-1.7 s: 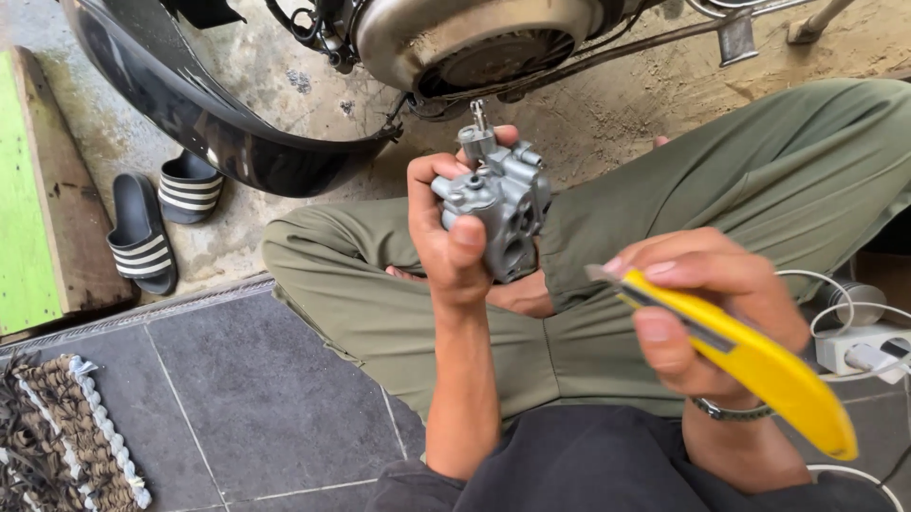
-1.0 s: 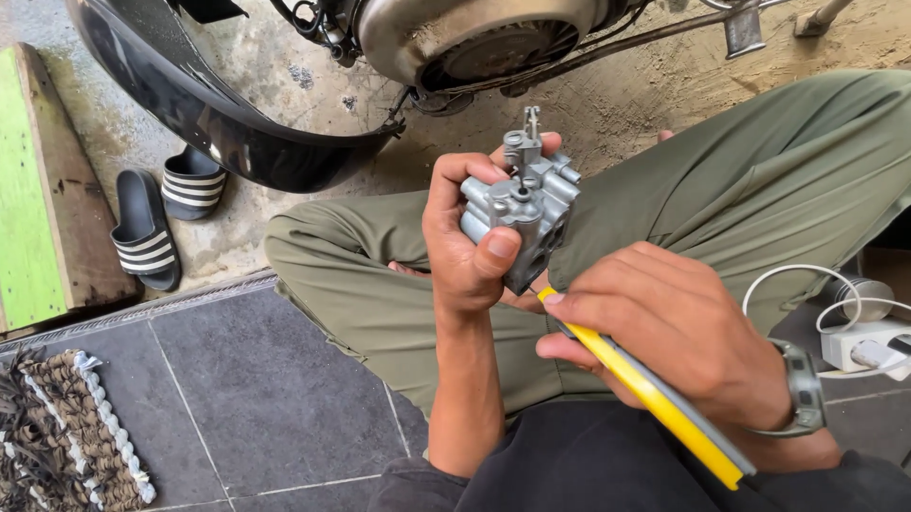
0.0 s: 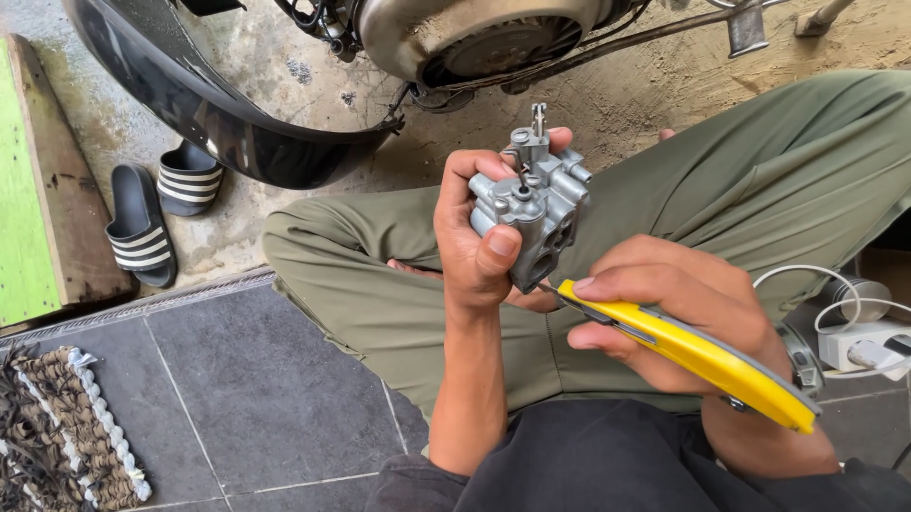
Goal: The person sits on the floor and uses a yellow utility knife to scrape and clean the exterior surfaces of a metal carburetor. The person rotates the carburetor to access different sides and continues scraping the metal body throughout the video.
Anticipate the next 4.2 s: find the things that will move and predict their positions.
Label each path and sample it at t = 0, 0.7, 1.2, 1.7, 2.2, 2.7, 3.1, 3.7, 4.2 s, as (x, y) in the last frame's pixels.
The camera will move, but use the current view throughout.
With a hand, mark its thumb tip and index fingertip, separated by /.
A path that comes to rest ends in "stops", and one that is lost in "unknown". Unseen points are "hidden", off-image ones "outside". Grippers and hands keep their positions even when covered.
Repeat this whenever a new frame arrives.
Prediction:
gray metal carburetor: (531, 208) (532, 210) (526, 201) (532, 201) (528, 213) (521, 206) (526, 206) (512, 206) (496, 158)
yellow utility knife: (686, 348) (685, 294) (695, 320) (670, 349) (682, 293) (689, 327) (662, 355) (679, 266) (727, 290)
left hand: (511, 232)/(508, 180) (499, 236)/(504, 183) (492, 227)/(492, 175) (518, 232)/(507, 180) (486, 254)/(498, 191) (480, 244)/(489, 187) (505, 243)/(501, 186) (464, 247)/(478, 189) (518, 186)/(474, 150)
right hand: (573, 341)/(583, 288) (574, 313)/(577, 271) (597, 311)/(603, 272) (567, 329)/(571, 281) (573, 302)/(578, 273) (584, 317)/(592, 275) (557, 334)/(561, 287) (608, 284)/(591, 260) (638, 262)/(649, 232)

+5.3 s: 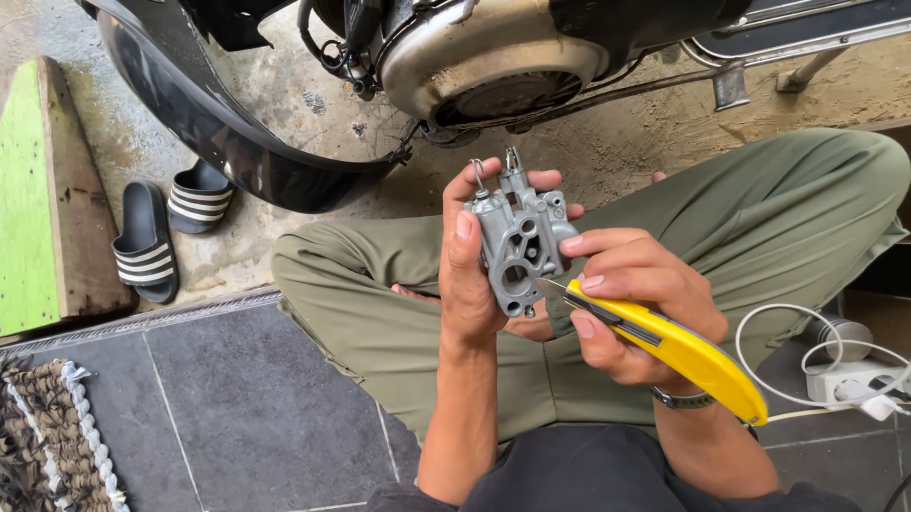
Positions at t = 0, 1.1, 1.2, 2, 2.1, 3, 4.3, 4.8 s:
gray metal carburetor: (522, 242) (527, 252) (528, 252) (531, 253) (531, 253) (532, 255) stops
yellow utility knife: (672, 343) (668, 339) (670, 344) (673, 349) (667, 340) (677, 354) (675, 361) (666, 356)
left hand: (468, 219)/(496, 174) (482, 214)/(528, 198) (482, 210)/(530, 200) (484, 213)/(531, 203) (484, 212)/(531, 202) (487, 215)/(534, 205) (491, 219)/(537, 211) (488, 223)/(532, 212)
right hand: (577, 310)/(592, 288) (574, 301)/(580, 281) (574, 309)/(576, 292) (579, 318)/(578, 298) (581, 313)/(581, 291) (581, 320)/(580, 301) (581, 320)/(580, 296) (574, 315)/(573, 292)

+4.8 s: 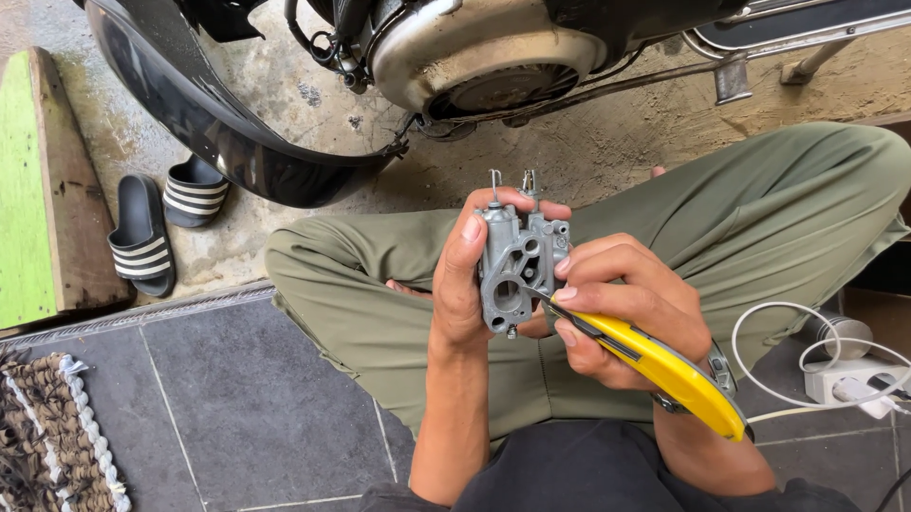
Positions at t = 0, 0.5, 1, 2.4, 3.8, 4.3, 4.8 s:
gray metal carburetor: (521, 263) (523, 265) (534, 278) (537, 278) (518, 222) (493, 156) (471, 111)
yellow utility knife: (658, 364) (659, 355) (686, 339) (686, 332) (688, 255) (656, 134) (636, 40)
left hand: (478, 224)/(524, 212) (482, 225)/(527, 213) (510, 230)/(559, 227) (520, 222)/(568, 232) (496, 160)/(554, 169) (452, 93)/(527, 102) (458, 66)/(507, 59)
right hand: (566, 320)/(564, 296) (564, 313)/(563, 283) (583, 317)/(578, 289) (578, 304)/(576, 289) (564, 249)/(552, 227) (534, 162)/(512, 136) (503, 102)/(486, 75)

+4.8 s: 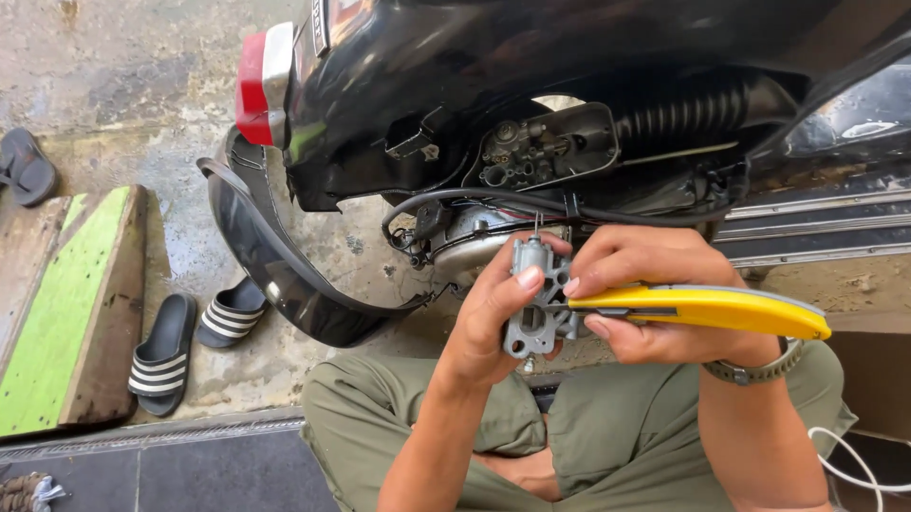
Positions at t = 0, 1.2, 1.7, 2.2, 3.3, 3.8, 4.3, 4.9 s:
gray metal carburetor: (539, 297) (539, 280) (539, 279) (542, 279) (603, 296) (568, 283) (560, 283) (556, 284)
yellow utility knife: (697, 306) (693, 282) (694, 285) (698, 284) (856, 303) (819, 288) (748, 273) (701, 277)
left hand: (540, 272)/(565, 254) (535, 255)/(560, 239) (526, 238)/(563, 240) (528, 247)/(566, 242) (581, 275)/(605, 268) (536, 273)/(574, 250) (529, 265)/(571, 249) (530, 263)/(564, 262)
right hand: (585, 320)/(572, 296) (577, 298)/(572, 277) (581, 301)/(573, 281) (582, 300)/(577, 282) (761, 317)/(759, 278) (700, 296)/(698, 258) (622, 285)/(625, 247) (585, 294)/(591, 269)

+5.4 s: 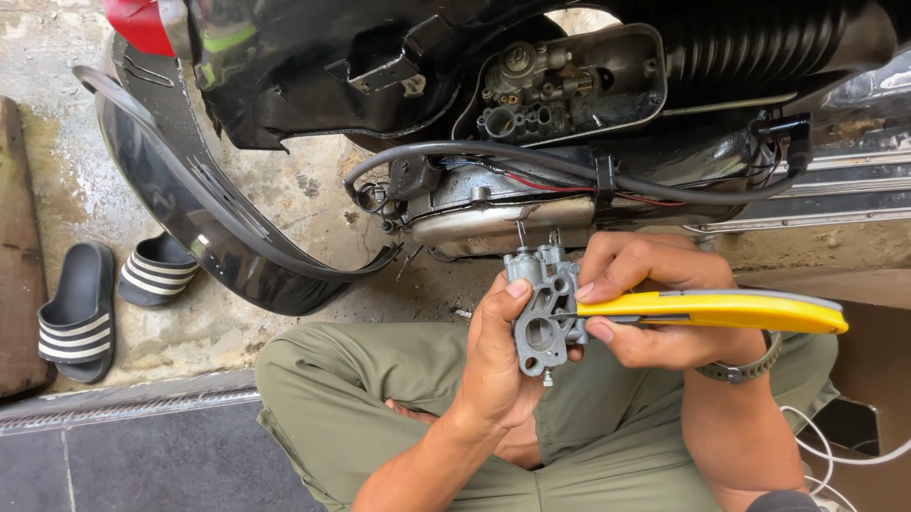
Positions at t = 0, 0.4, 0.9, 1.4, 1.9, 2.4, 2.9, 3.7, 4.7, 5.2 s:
yellow utility knife: (709, 309) (709, 312) (710, 311) (714, 316) (712, 318) (714, 319) (717, 323) stops
right hand: (586, 325)/(592, 303) (584, 332)/(590, 305) (586, 328)/(593, 304) (591, 338)/(592, 317) (588, 339)/(589, 317) (591, 341)/(588, 319) (592, 346)/(592, 327) stops

